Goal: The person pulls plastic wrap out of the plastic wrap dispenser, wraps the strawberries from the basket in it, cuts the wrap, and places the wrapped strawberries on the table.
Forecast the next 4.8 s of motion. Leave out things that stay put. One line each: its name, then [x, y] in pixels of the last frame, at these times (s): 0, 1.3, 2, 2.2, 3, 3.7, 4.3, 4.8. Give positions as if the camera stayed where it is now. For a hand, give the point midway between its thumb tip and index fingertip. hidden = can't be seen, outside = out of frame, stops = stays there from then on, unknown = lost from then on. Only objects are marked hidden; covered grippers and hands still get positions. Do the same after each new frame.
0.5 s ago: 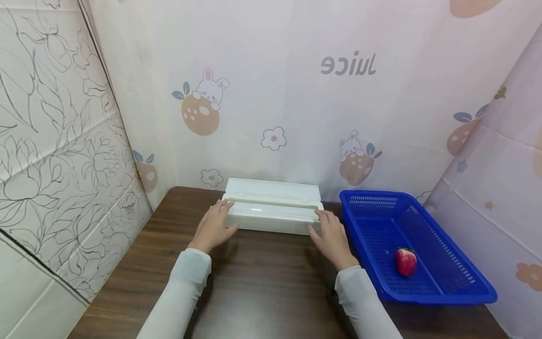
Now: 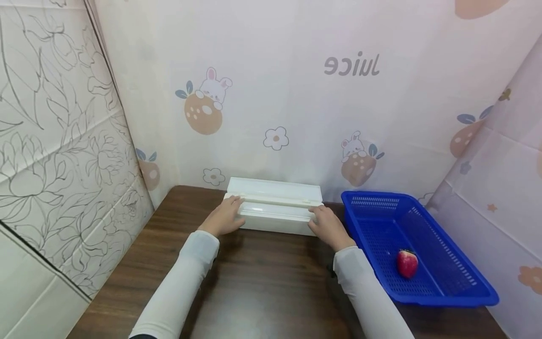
left hand: [251, 210] [244, 210] [244, 206] [244, 210] [247, 209] [247, 203] [246, 197] [244, 194]
right hand: [319, 215] [319, 217] [322, 215] [319, 217] [317, 215] [318, 210] [321, 204] [323, 203]

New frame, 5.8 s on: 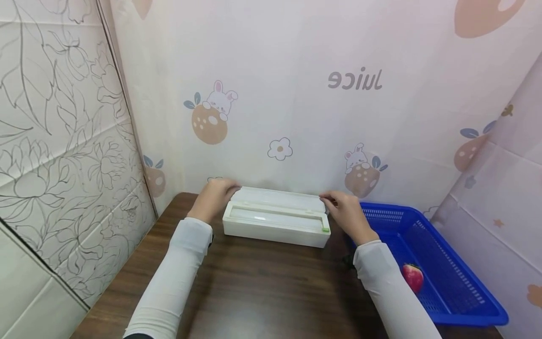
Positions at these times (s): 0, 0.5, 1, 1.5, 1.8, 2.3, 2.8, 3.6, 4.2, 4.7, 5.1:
clear plastic wrap sheet: [279, 204] [280, 203] [280, 200] [279, 198] [280, 196] [281, 195] [281, 192] [282, 189] [282, 188] [282, 187] [282, 191]
left hand: [247, 188] [247, 185] [246, 180] [244, 175] [244, 172] [243, 169] [242, 165] [240, 161] unknown
right hand: [330, 199] [334, 195] [335, 191] [336, 188] [340, 187] [345, 184] [347, 180] [352, 176] [355, 173] [358, 171] [359, 180]

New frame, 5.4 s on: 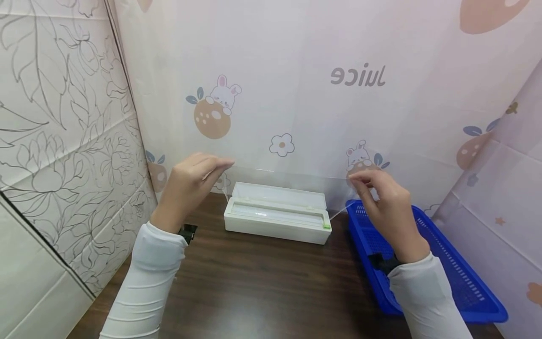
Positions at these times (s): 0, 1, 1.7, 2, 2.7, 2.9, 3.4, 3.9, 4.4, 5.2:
clear plastic wrap sheet: [285, 193] [282, 218] [276, 251] [274, 258] [272, 274] stops
left hand: [237, 167] [236, 210] [239, 261] [236, 273] [227, 306] [231, 304] [227, 298] [235, 280] [244, 265] [257, 264]
right hand: [363, 180] [355, 217] [328, 270] [329, 288] [325, 330] [323, 327] [321, 328] [324, 308] [329, 287] [352, 258]

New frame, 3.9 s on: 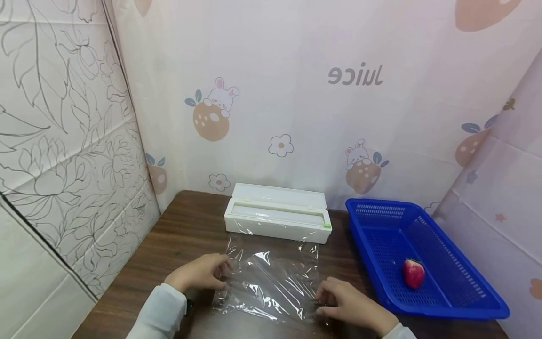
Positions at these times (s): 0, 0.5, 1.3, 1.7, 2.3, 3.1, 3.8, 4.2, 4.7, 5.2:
red strawberry: [412, 274] [412, 274] [412, 274] [412, 274] [412, 274] [412, 274] [407, 279] [410, 278] [403, 260] [389, 247]
left hand: [236, 282] [245, 267] [258, 265] [265, 266] [270, 272] [267, 269] [260, 266] [256, 263] [246, 257] [233, 251]
right hand: [326, 308] [331, 287] [354, 258] [391, 248] [409, 255] [416, 263] [414, 271] [417, 271] [408, 260] [395, 249]

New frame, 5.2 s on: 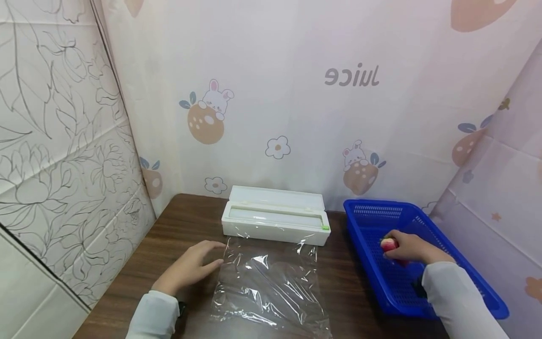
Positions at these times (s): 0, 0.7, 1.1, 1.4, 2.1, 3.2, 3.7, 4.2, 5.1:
red strawberry: [391, 249] [374, 240] [359, 242] [345, 246] [318, 257] [292, 272] [282, 277] [275, 286] [269, 299]
left hand: [230, 255] [212, 249] [207, 251] [206, 253] [216, 256] [256, 275] [272, 281] [274, 288] [269, 299]
right hand: [395, 250] [377, 241] [362, 243] [347, 248] [320, 259] [295, 276] [286, 282] [281, 292] [275, 304]

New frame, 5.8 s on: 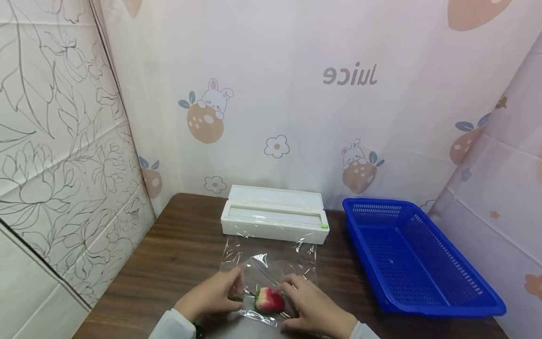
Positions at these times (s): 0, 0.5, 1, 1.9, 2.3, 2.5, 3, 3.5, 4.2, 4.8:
red strawberry: [268, 300] [267, 299] [267, 298] [268, 294] [269, 292] [270, 291] [271, 292] [269, 290] [268, 284] [267, 279]
clear plastic wrap sheet: [269, 277] [270, 275] [272, 271] [276, 267] [274, 264] [273, 261] [274, 259] [274, 256] [272, 251] [273, 249]
left hand: [250, 301] [252, 318] [255, 311] [274, 295] [275, 289] [277, 286] [275, 283] [273, 279] [269, 273] [277, 279]
right hand: [285, 311] [279, 315] [280, 306] [280, 297] [283, 292] [285, 289] [287, 286] [277, 292] [276, 287] [278, 280]

